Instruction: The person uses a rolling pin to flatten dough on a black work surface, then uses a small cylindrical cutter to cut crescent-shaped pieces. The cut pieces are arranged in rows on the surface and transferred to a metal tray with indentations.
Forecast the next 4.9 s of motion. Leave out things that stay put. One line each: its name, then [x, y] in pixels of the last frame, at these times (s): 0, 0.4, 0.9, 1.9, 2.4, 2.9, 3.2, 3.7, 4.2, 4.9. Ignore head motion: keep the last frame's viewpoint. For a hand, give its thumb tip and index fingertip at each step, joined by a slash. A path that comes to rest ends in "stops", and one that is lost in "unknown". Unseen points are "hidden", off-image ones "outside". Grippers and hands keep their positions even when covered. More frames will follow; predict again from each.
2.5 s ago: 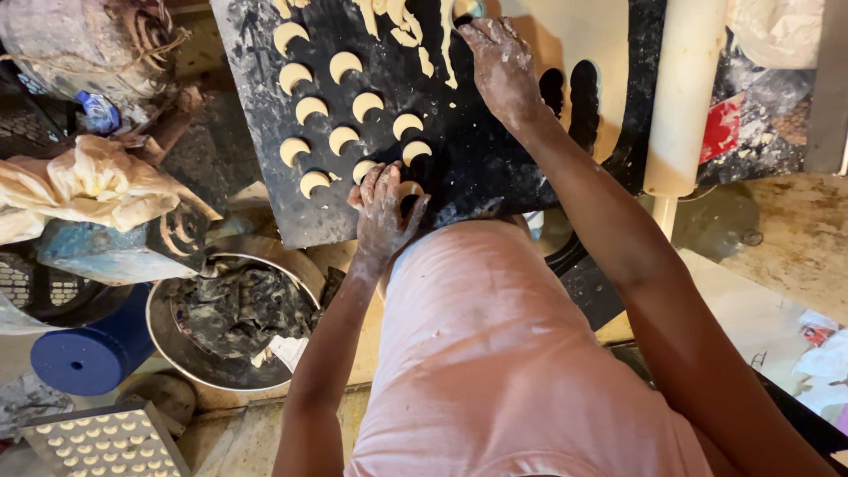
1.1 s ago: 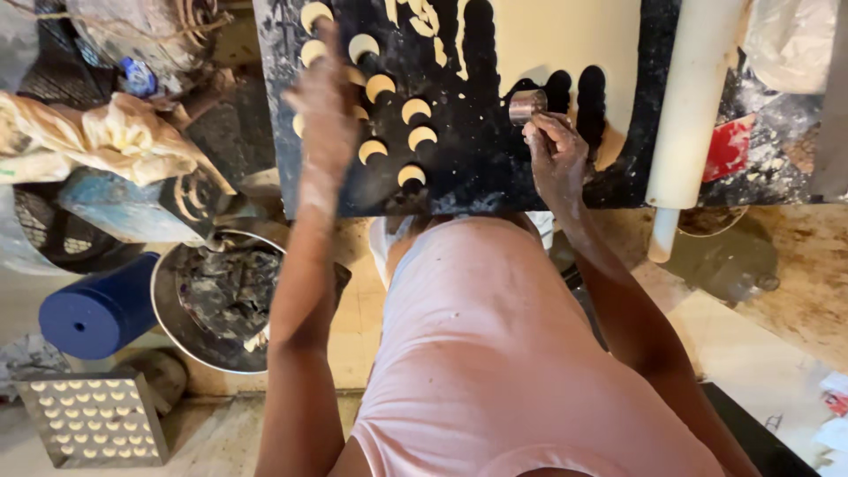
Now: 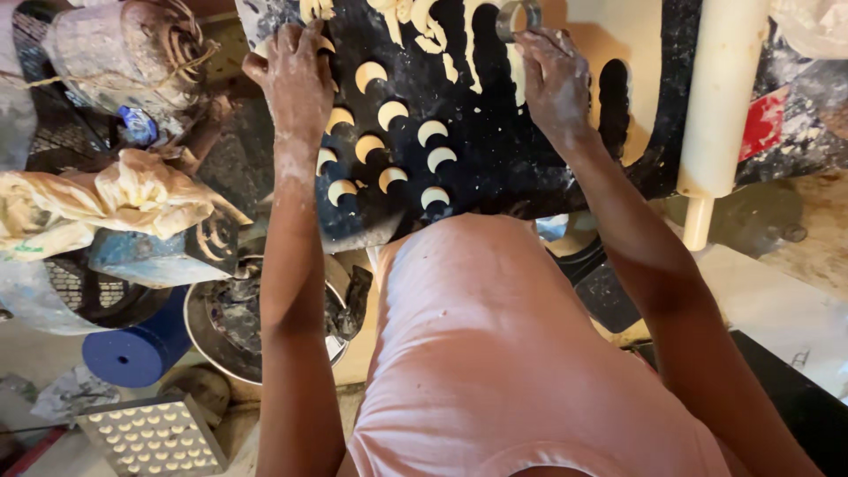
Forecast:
small cylindrical metal cutter: [518, 19] [522, 21] outside outside [492, 97] [569, 139] [571, 158] [560, 154] stops
crescent dough piece: hidden hidden hidden hidden hidden hidden [562, 144] outside hidden hidden
left hand: [320, 51]/[316, 19] [319, 41]/[326, 19] outside [319, 39]/[315, 7] [395, 161]/[394, 137] [489, 168]/[510, 126] [548, 150]/[568, 85] outside unknown
right hand: [530, 46]/[522, 38] [532, 44]/[526, 34] [512, 17]/[505, 6] [506, 7]/outside [509, 118]/[505, 110] [574, 168]/[576, 159] [651, 206]/[629, 176] outside outside [769, 214]/[766, 197]

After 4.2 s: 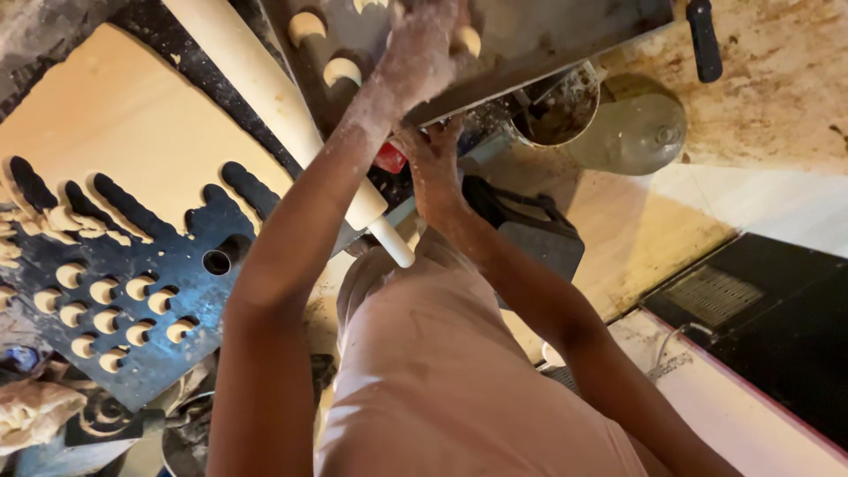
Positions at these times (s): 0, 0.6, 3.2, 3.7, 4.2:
crescent dough piece: [160, 301] [160, 301] [363, 108] [390, 99] [390, 99]
crescent dough piece: [179, 330] [179, 330] [297, 83] hidden hidden
right hand: [403, 129]/[444, 95] [316, 264]/[313, 247] [367, 121]/[349, 92] [368, 64]/[380, 39] [430, 94]/[436, 55]

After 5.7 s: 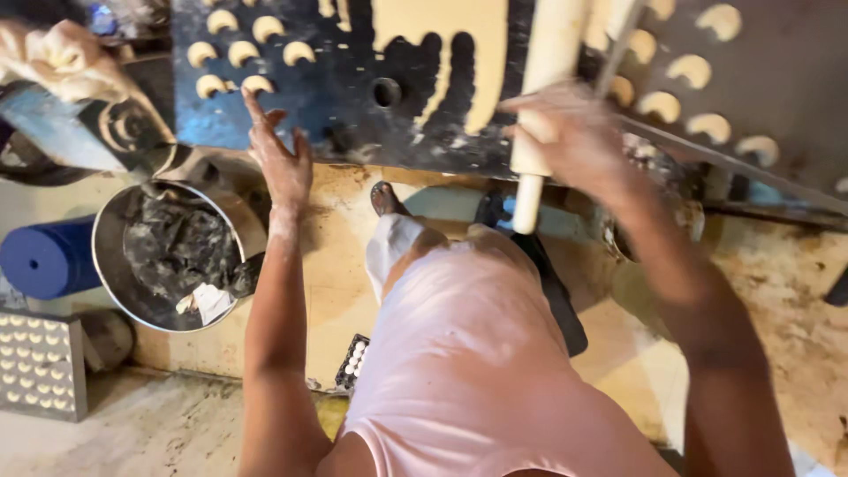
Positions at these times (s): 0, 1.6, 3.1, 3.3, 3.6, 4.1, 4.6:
crescent dough piece: [268, 28] [268, 28] [268, 28] [268, 28] [268, 28] [268, 28] [314, 60]
crescent dough piece: [201, 53] [201, 53] [201, 53] [201, 53] [201, 53] [201, 53] [213, 71]
crescent dough piece: [242, 53] [242, 53] hidden hidden [648, 71] hidden hidden
crescent dough piece: [211, 86] [211, 86] [557, 42] [697, 34] hidden hidden hidden
left hand: [297, 133]/[240, 94] [668, 84]/[704, 17] [551, 53]/[568, 17] [680, 37]/[712, 3] [684, 51]/[712, 15] [350, 80]/[328, 32] [179, 80]/[121, 19]

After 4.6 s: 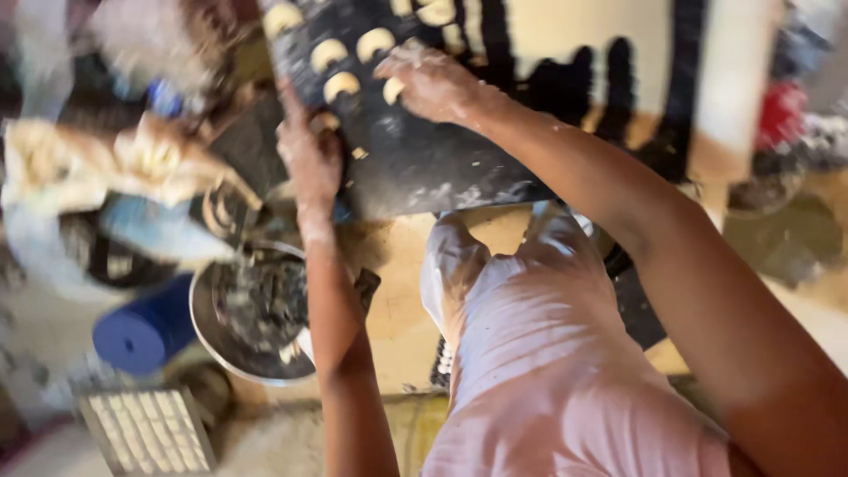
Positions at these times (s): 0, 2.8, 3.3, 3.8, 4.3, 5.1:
crescent dough piece: [282, 19] [282, 19] [276, 17] [270, 15] [264, 13] hidden
crescent dough piece: [327, 54] [327, 54] [327, 54] [327, 54] [304, 45] hidden
crescent dough piece: [341, 86] [535, 32] hidden hidden hidden hidden
left hand: [328, 140]/[285, 90] [530, 42]/outside unknown
right hand: [410, 86]/[384, 66] [722, 65]/[732, 27] unknown

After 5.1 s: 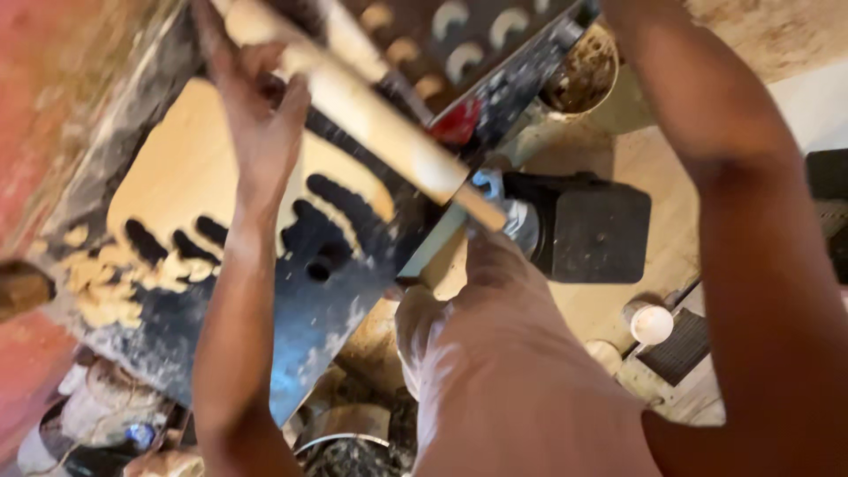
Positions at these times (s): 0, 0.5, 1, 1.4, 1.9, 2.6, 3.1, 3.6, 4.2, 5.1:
small cylindrical metal cutter: [319, 270] [319, 270] [319, 270] [319, 270] [272, 324] [251, 356] [256, 324] [252, 288] [263, 308] [235, 328]
crescent dough piece: hidden hidden hidden hidden hidden hidden [204, 430] hidden hidden outside

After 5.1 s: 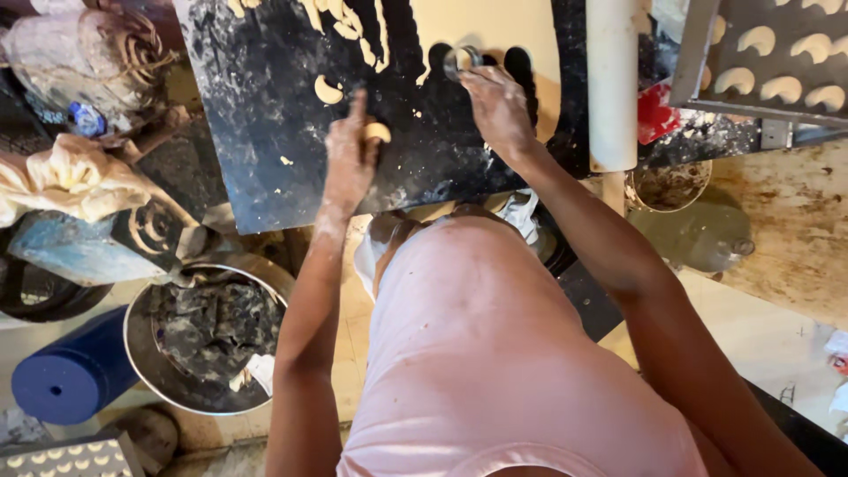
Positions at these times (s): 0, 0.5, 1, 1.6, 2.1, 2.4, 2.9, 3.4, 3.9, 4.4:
small cylindrical metal cutter: [462, 62] [450, 45] [456, 42] [471, 97] [446, 33] [447, 35] [406, 148] [451, 37] [446, 19] [450, 64]
crescent dough piece: [378, 133] [293, 129] [293, 132] stops
crescent dough piece: hidden hidden hidden [407, 136] [359, 136] [344, 144] [335, 138] stops
left hand: [371, 140]/[352, 94] [299, 138]/[249, 107] [303, 142]/[247, 113] [399, 169]/[358, 118] [360, 153]/[325, 108] [348, 155]/[309, 115] [355, 170]/[309, 134] [386, 156]/[366, 108] [391, 167]/[361, 135] [392, 168]/[359, 141]
right hand: [471, 86]/[464, 77] [463, 72]/[450, 60] [464, 64]/[453, 58] [478, 116]/[472, 114] [455, 53]/[446, 48] [457, 51]/[445, 45] [426, 159]/[424, 156] [463, 58]/[457, 50] [456, 41]/[448, 34] [468, 66]/[456, 64]

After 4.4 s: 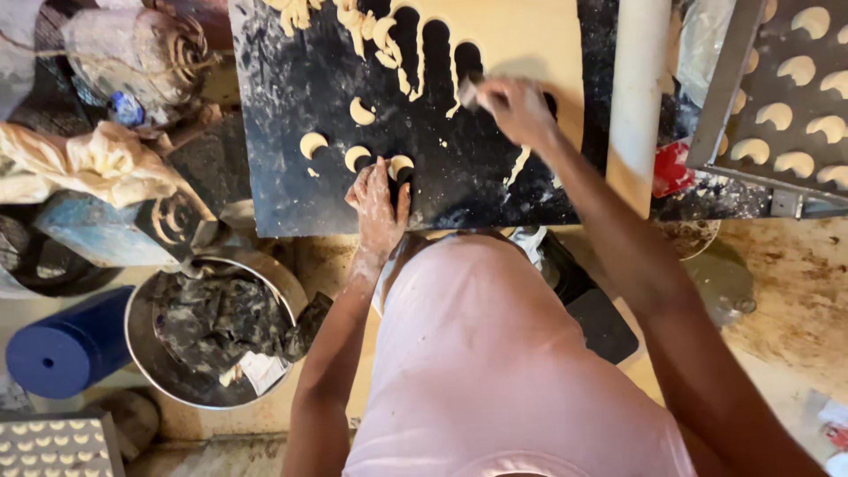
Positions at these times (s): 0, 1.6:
crescent dough piece: [355, 156] [525, 96]
crescent dough piece: [400, 164] [518, 143]
left hand: [406, 185]/[378, 156] [505, 108]/[481, 35]
right hand: [487, 97]/[477, 93] [531, 157]/[525, 133]

